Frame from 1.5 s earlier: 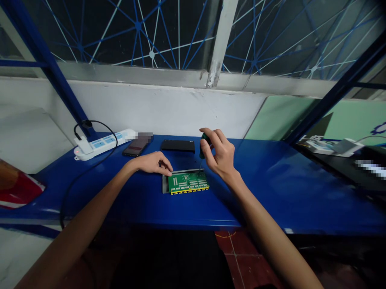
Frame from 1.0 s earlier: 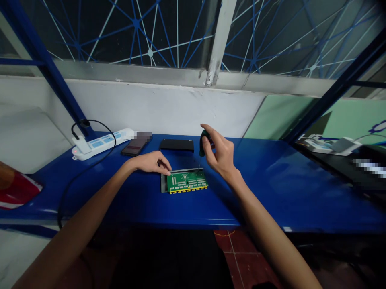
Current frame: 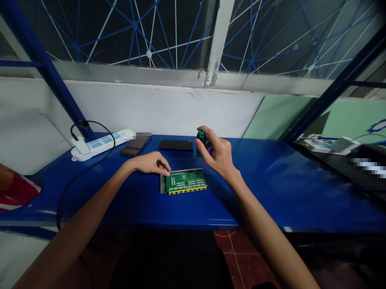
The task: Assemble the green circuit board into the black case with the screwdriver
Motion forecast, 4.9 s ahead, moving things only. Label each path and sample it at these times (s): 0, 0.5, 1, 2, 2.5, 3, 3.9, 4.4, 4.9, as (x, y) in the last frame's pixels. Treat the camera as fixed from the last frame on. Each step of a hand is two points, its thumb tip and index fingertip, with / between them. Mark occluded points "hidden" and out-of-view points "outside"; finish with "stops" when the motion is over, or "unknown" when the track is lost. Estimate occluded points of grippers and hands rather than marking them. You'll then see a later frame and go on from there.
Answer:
green and black screwdriver: (200, 144) (203, 139) (185, 150) (187, 148) (189, 147) (189, 147) (188, 145) (174, 144) (174, 144)
left hand: (170, 176)/(170, 175) (165, 163)/(169, 162) (163, 163)/(170, 162) (170, 163)/(168, 163) (172, 163)/(170, 162) (171, 163)/(169, 162) (176, 161)/(176, 163) (174, 171)/(175, 171) (173, 172)/(175, 172)
right hand: (196, 142)/(197, 132) (205, 135)/(211, 127) (184, 148)/(191, 143) (189, 144)/(196, 139) (192, 143)/(198, 137) (190, 143)/(197, 138) (188, 140)/(193, 133) (169, 143)/(170, 130) (169, 143)/(171, 130)

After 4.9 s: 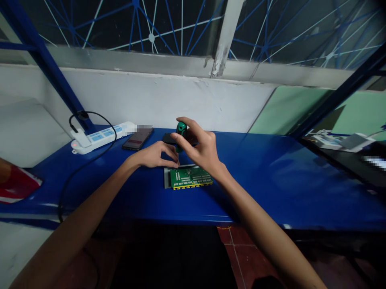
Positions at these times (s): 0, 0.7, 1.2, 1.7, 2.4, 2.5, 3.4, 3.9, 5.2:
right hand: (175, 137)/(176, 122) (175, 140)/(174, 123) (181, 140)/(176, 119) stops

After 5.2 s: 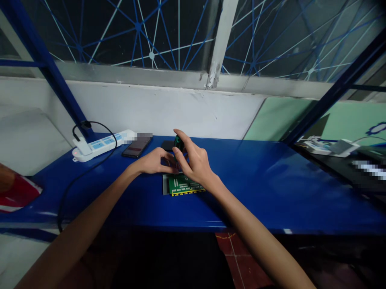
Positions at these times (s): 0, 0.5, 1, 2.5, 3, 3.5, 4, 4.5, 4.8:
green and black screwdriver: (179, 147) (178, 147) (179, 147) (176, 148) (176, 150) (177, 150) (178, 149) (215, 133) (218, 153)
left hand: (176, 172)/(178, 170) (176, 172)/(175, 172) (176, 171)/(176, 171) (176, 171)/(177, 173) (176, 170)/(178, 172) (175, 171)/(175, 173) (175, 172)/(174, 174) (182, 181)/(186, 169) (188, 200)/(198, 170)
right hand: (177, 150)/(175, 131) (177, 151)/(175, 131) (177, 151)/(175, 131) (176, 152)/(174, 132) (174, 152)/(178, 135) (174, 154)/(173, 135) (173, 154)/(173, 135) (205, 130)/(213, 117) (210, 149)/(214, 143)

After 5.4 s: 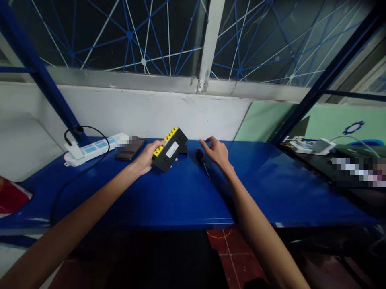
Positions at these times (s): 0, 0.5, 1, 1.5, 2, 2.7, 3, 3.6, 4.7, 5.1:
green circuit board in black metal tray: (169, 149) (190, 135) (208, 132) (198, 135) (187, 140) (187, 142) (191, 140) (191, 138) (184, 144) (184, 145)
black case cover: (183, 150) (183, 150) (173, 146) (169, 133) (165, 138) (164, 145) (172, 148) (174, 150) (175, 147) (175, 147)
left hand: (165, 142)/(175, 145) (180, 124)/(187, 133) (178, 154)/(183, 141) (170, 141)/(166, 121) (164, 137)/(166, 130) (155, 138)/(160, 138) (161, 145)/(170, 139) (168, 150)/(174, 144) (173, 151)/(177, 143) (173, 150)/(177, 143)
right hand: (199, 141)/(205, 144) (193, 135)/(198, 148) (208, 129)/(214, 144) (199, 133)/(206, 148) (189, 139)/(197, 152) (188, 141)/(194, 153) (192, 139)/(199, 151) (194, 138)/(199, 149) (187, 143)/(195, 154) (187, 143)/(194, 154)

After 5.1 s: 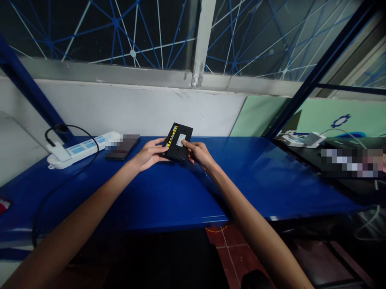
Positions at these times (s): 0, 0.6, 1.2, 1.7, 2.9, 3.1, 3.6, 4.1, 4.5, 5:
green and black screwdriver: (199, 161) (199, 161) (199, 161) (199, 161) (199, 161) (199, 161) (199, 161) (202, 143) stops
green circuit board in black metal tray: (179, 142) (179, 141) (179, 141) (178, 142) (172, 148) (170, 151) (156, 152) (151, 166) (151, 168) (151, 170)
black case cover: (170, 144) (171, 143) (173, 140) (174, 140) (170, 149) (169, 151) (156, 154) (151, 168) (151, 171) (151, 173)
left hand: (168, 148)/(172, 140) (170, 151)/(173, 139) (173, 152)/(177, 136) (174, 151)/(175, 135) (172, 156)/(178, 140) (173, 156)/(178, 142) (162, 162)/(164, 144) (152, 175)/(163, 160) (152, 178)/(161, 162) (153, 180)/(163, 162)
right hand: (182, 140)/(190, 151) (182, 140)/(190, 151) (181, 140)/(190, 152) (181, 143)/(189, 155) (188, 134)/(193, 143) (185, 138)/(191, 145) (192, 136)/(199, 143) (200, 137)/(205, 144) stops

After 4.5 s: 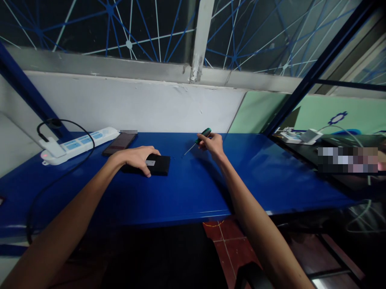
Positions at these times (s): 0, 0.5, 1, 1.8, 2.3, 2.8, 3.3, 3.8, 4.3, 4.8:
green and black screwdriver: (199, 140) (198, 140) (190, 135) (193, 134) (193, 133) (193, 133) (200, 128) (202, 123) (196, 124) (194, 123)
green circuit board in black metal tray: (149, 165) (148, 166) (148, 167) (148, 167) (148, 167) (148, 167) (147, 166) (148, 156) stops
black case cover: (149, 167) (148, 169) (148, 169) (148, 169) (148, 169) (148, 169) (147, 169) (148, 159) stops
left hand: (150, 174)/(159, 159) (151, 176)/(161, 159) (175, 158)/(173, 156) (174, 154)/(174, 156) (174, 153)/(174, 156) (175, 152)/(174, 154) (167, 171)/(176, 146) (165, 160)/(171, 132) (165, 157)/(170, 128) (164, 157)/(170, 129)
right hand: (197, 135)/(201, 139) (197, 135)/(201, 139) (193, 128)/(196, 133) (192, 127)/(196, 132) (193, 127)/(197, 131) (192, 127)/(196, 131) (199, 123)/(201, 128) (206, 119)/(206, 123) (199, 121)/(200, 126) (197, 122)/(199, 126)

